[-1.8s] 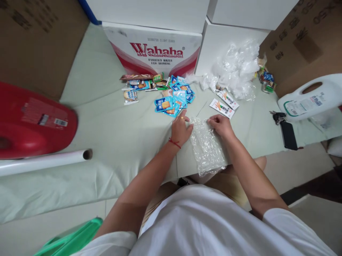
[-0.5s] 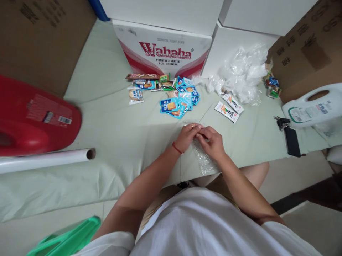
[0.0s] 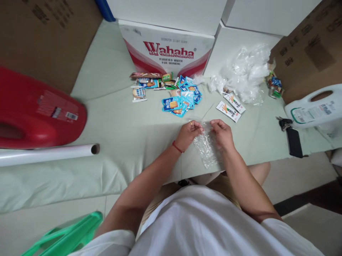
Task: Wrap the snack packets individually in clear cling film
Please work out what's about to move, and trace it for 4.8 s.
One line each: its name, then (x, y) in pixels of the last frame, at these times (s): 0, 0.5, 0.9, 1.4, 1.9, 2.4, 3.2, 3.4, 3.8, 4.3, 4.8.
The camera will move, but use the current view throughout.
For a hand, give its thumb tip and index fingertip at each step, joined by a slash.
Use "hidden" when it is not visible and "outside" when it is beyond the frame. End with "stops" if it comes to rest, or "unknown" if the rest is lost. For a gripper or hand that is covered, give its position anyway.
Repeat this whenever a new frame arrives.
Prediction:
clear cling film sheet: (207, 144) (206, 134) (203, 133) (202, 136) (203, 135) (201, 137) (196, 139) (196, 141) (197, 146) (205, 149) (206, 150)
left hand: (205, 130)/(200, 129) (183, 120)/(176, 119) (177, 126)/(172, 133) (200, 141)/(197, 147) (202, 145)/(203, 147) (171, 136)/(170, 139) (173, 143)/(173, 151) (169, 144)/(167, 155) (157, 151)/(155, 149) (196, 133)/(195, 123) (199, 137)/(195, 122)
right hand: (210, 121)/(211, 123) (227, 119)/(231, 122) (228, 117)/(230, 121) (230, 123)/(230, 124) (212, 142)/(212, 146) (231, 140)/(230, 141) (220, 152)/(221, 141) (226, 153)/(226, 143) (227, 160)/(226, 152) (234, 166)/(235, 162) (219, 126)/(221, 120)

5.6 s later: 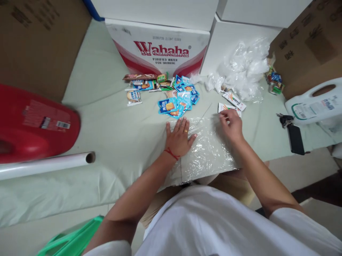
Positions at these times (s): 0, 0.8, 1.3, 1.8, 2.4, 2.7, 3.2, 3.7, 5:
clear cling film sheet: (206, 149) (193, 155) (194, 151) (194, 151) (191, 153) (194, 153) (198, 150) (196, 150) (199, 146)
pink snack packet: (171, 94) (171, 94) (171, 94) (171, 94) (171, 95) (171, 93) (204, 124) (196, 139) (196, 139)
green cracker packet: (162, 78) (162, 78) (162, 78) (162, 78) (162, 78) (162, 78) (162, 78) (162, 78) (153, 80)
blue biscuit packet: (167, 106) (166, 104) (173, 106) (187, 106) stops
bunch of blue biscuit packets: (185, 93) (187, 91) (191, 88) (194, 89) (196, 87) stops
left hand: (195, 134)/(191, 120) (188, 130)/(187, 121) (188, 130)/(187, 119) (188, 131)/(188, 119) (188, 131)/(188, 121) (188, 131)/(188, 120) (188, 130)/(188, 119) (185, 129)/(188, 119) (185, 129)/(187, 119)
right hand: (218, 117)/(217, 114) (168, 114)/(162, 107) (186, 100)/(183, 91) (191, 101)/(193, 100) (170, 101)/(174, 91) (177, 96)/(177, 91) (210, 121)/(211, 127) (193, 114)/(194, 118) (160, 101)/(153, 93)

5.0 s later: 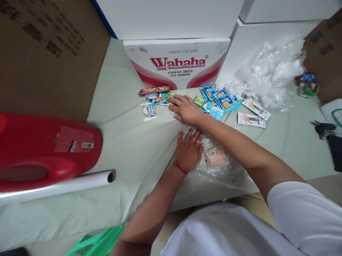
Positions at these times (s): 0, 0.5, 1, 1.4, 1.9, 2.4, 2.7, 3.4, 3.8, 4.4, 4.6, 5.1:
clear cling film sheet: (219, 164) (220, 162) (219, 163) (219, 162) (219, 161) (220, 162) (218, 161) (219, 161) (219, 159) (219, 160) (218, 157) (211, 163)
pink snack packet: (215, 156) (215, 156) (215, 156) (215, 156) (215, 156) (215, 156) (215, 156) (225, 162) hidden hidden hidden (224, 103)
green cracker packet: (170, 96) (182, 91) (182, 91) (182, 91) (181, 90) (191, 88) (194, 101) (194, 101) (194, 101) (192, 93) (188, 94) (197, 113)
green cracker packet: (199, 102) (199, 102) (196, 99) (200, 102) (195, 99) (191, 96) (188, 94) (188, 94) (188, 94) (186, 93) (183, 94) (174, 97)
white round-biscuit packet: hidden (180, 102) (180, 102) (180, 102) (180, 102) (180, 102) (180, 102) (180, 102) (180, 102) (180, 102) (180, 102) (191, 120)
right hand: (175, 114)/(168, 106) (203, 101)/(201, 95) (198, 102)/(195, 95) (198, 104)/(199, 98) (178, 96)/(180, 85) (184, 92)/(191, 89) (200, 112)/(199, 111) (222, 161)/(225, 161) (214, 103)/(215, 101) (190, 97)/(198, 94) (186, 100)/(194, 96) (173, 108)/(179, 98)

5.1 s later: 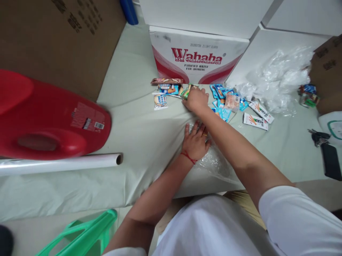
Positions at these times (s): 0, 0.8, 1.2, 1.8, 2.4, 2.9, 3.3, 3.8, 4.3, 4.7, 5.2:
clear cling film sheet: (215, 158) (218, 155) (217, 155) (216, 157) (215, 159) (217, 160) (225, 158) (220, 156) (224, 144) (216, 142) (220, 139)
green cracker packet: (206, 109) (221, 150) (218, 149) (217, 149) (216, 150) (217, 149) (217, 149) (217, 149) (217, 149) (217, 149) (223, 146)
white round-biscuit packet: (199, 116) (218, 152) (215, 151) hidden hidden hidden hidden hidden hidden hidden hidden
left hand: (211, 140)/(209, 128) (209, 135)/(209, 126) (210, 136)/(208, 126) (209, 136)/(208, 126) (208, 136)/(207, 126) (207, 136)/(208, 125) (205, 140)/(210, 131) (192, 188)/(197, 185) (194, 154)/(193, 156) (190, 137)/(186, 131) (226, 154)/(227, 144)
right hand: (183, 102)/(188, 93) (220, 156)/(215, 144) (217, 157)/(214, 142) (219, 154)/(212, 143) (216, 158)/(211, 142) (226, 121)/(222, 122) (255, 178)/(250, 173) (253, 183)/(245, 180) (253, 150)/(249, 150) (241, 138)/(240, 136) (242, 136)/(241, 129)

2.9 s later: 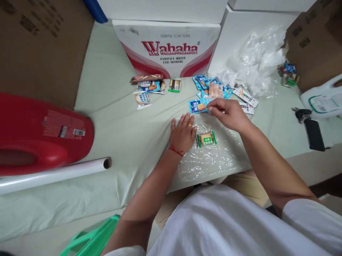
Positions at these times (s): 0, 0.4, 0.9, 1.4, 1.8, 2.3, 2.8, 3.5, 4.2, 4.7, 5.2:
clear cling film sheet: (207, 149) (210, 146) (209, 145) (210, 133) (204, 132) (207, 129) (204, 132) (205, 131) (211, 138) (207, 140) (207, 140)
left hand: (195, 128)/(194, 117) (189, 131)/(193, 121) (185, 180)/(190, 176) (181, 146)/(181, 148) (177, 131)/(173, 126) (214, 142)/(214, 133) (209, 143)/(213, 134) (209, 143)/(212, 133) (203, 147)/(210, 138) (173, 130)/(174, 127) (192, 146)/(187, 148)
right hand: (209, 110)/(206, 111) (243, 160)/(238, 156) (243, 166)/(236, 165) (239, 135)/(236, 135) (228, 125)/(228, 124) (229, 123)/(228, 116) (200, 119)/(195, 115) (200, 118)/(198, 116) (213, 140)/(206, 139) (215, 144)/(205, 147) (212, 152)/(202, 147)

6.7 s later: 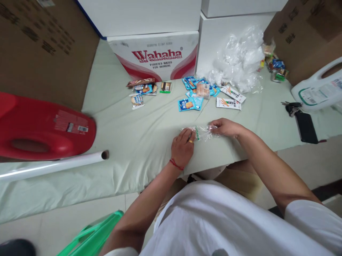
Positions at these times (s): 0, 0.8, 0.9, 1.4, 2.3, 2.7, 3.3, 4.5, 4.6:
clear cling film sheet: (198, 133) (183, 133) (181, 136) (186, 132) (218, 130) (258, 109) (262, 65) stops
green cracker packet: (194, 133) (183, 133) (181, 136) (186, 132) (218, 130) (258, 109) (262, 65) stops
white round-biscuit packet: hidden hidden hidden hidden (221, 139) (264, 120) hidden hidden hidden
crumpled piece of cling film: hidden hidden hidden hidden hidden hidden hidden (204, 119) (195, 125)
left hand: (190, 140)/(196, 132) (175, 139)/(181, 135) (175, 136)/(178, 132) (181, 128)/(183, 131) (202, 140)/(201, 136) (184, 131)/(186, 132) (181, 137)/(185, 140) (185, 134)/(186, 123) (189, 136)/(186, 121)
right hand: (207, 133)/(211, 132) (181, 136)/(181, 131) (180, 142)/(179, 131) (197, 141)/(187, 132) (221, 137)/(221, 132) (267, 113)/(270, 113) (264, 92)/(267, 90) (208, 138)/(211, 140) (198, 148)/(199, 150)

